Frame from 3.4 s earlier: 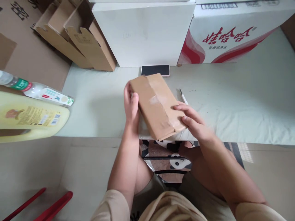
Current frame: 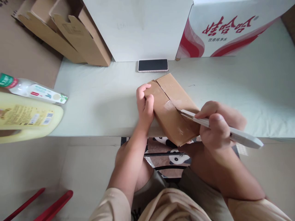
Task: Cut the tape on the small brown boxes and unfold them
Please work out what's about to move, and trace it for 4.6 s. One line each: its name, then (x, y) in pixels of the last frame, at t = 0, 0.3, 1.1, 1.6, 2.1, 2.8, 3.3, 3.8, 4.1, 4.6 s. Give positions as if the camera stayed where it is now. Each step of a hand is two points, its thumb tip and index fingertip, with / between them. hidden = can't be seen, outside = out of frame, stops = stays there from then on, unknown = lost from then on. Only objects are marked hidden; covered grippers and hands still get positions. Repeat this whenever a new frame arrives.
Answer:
small brown cardboard box: (171, 109) (172, 109) (176, 109) (178, 108) (173, 110) (163, 112) (167, 101) (174, 94) (173, 83) (177, 85)
white utility knife: (219, 128) (228, 126) (273, 176) outside (255, 105) (201, 92) (201, 92) hidden hidden hidden
left hand: (151, 95)/(150, 87) (151, 95)/(149, 87) (153, 95)/(151, 86) (154, 94)/(152, 85) (147, 98)/(144, 89) (140, 94)/(139, 88) unknown
right hand: (212, 114)/(196, 124) (224, 112)/(225, 117) (242, 152)/(241, 165) unknown

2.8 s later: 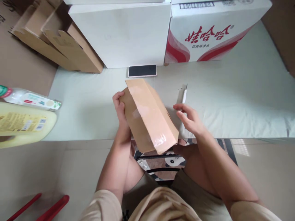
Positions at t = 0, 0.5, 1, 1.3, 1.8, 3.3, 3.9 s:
small brown cardboard box: (147, 117) (153, 106) (159, 99) (157, 89) (161, 91) stops
right hand: (175, 112)/(172, 107) (174, 113)/(173, 100) (188, 107)/(189, 97) (193, 107)/(191, 95) (176, 114)/(189, 94) (184, 106)/(184, 101) (184, 106)/(184, 102)

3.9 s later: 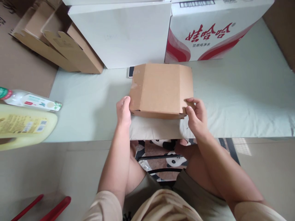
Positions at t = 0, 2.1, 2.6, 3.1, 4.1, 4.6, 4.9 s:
small brown cardboard box: (161, 90) hidden (152, 97) (163, 92) (178, 103) (223, 63) (256, 34)

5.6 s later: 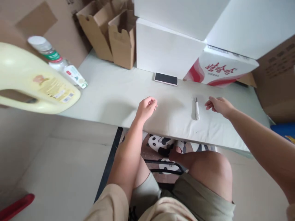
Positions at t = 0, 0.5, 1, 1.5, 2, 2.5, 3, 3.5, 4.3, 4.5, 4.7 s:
small brown cardboard box: (123, 40) (123, 40) (126, 48) (179, 109) (184, 103) (187, 101) (184, 105) (181, 103) (181, 93) (178, 93) (177, 94)
left hand: (156, 101)/(156, 105) (146, 98)/(138, 105) (148, 97)/(139, 104) (127, 91)/(132, 84) (162, 93)/(168, 96) (166, 90)/(168, 90) (168, 93)/(166, 84) (156, 89)/(160, 86) (154, 92)/(154, 89) (156, 91)/(154, 84) (158, 89)/(154, 81)
right hand: (207, 98)/(205, 106) (138, 68)/(136, 67) (130, 48)/(130, 50) (203, 117)/(200, 116) (198, 111)/(193, 104) (205, 117)/(197, 106) (205, 116)/(200, 107) (206, 116)/(207, 102) (199, 118)/(189, 103) (198, 117)/(190, 102) (197, 117)/(191, 102)

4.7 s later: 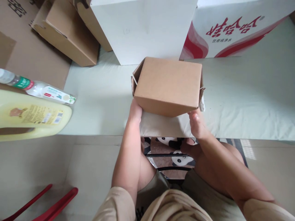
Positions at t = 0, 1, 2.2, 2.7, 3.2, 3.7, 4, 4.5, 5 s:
white utility knife: (202, 104) (202, 104) (202, 104) (202, 104) (202, 104) (202, 104) (202, 104) (198, 98) (237, 89)
small brown cardboard box: (168, 86) (168, 86) (162, 89) (169, 88) (174, 88) (164, 102) (166, 101) (166, 102) (172, 102)
left hand: (141, 87)/(136, 78) (142, 92)/(142, 85) (142, 91)/(145, 87) (141, 90)/(152, 90) (150, 93)/(157, 99) (147, 95)/(151, 87) (146, 97)/(153, 91) (145, 99)/(152, 91) (154, 102)/(161, 89)
right hand: (194, 116)/(186, 95) (184, 113)/(185, 94) (185, 119)/(192, 100) (186, 120)/(197, 96) (198, 117)/(198, 97) (181, 123)/(169, 110) (194, 102)/(191, 95) (196, 109)/(196, 103) (213, 93)/(222, 87)

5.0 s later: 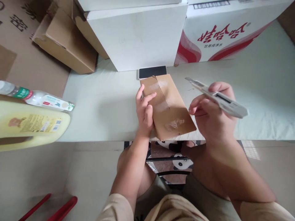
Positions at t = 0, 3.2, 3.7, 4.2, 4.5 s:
right hand: (204, 98)/(212, 92) (176, 111)/(174, 102) stops

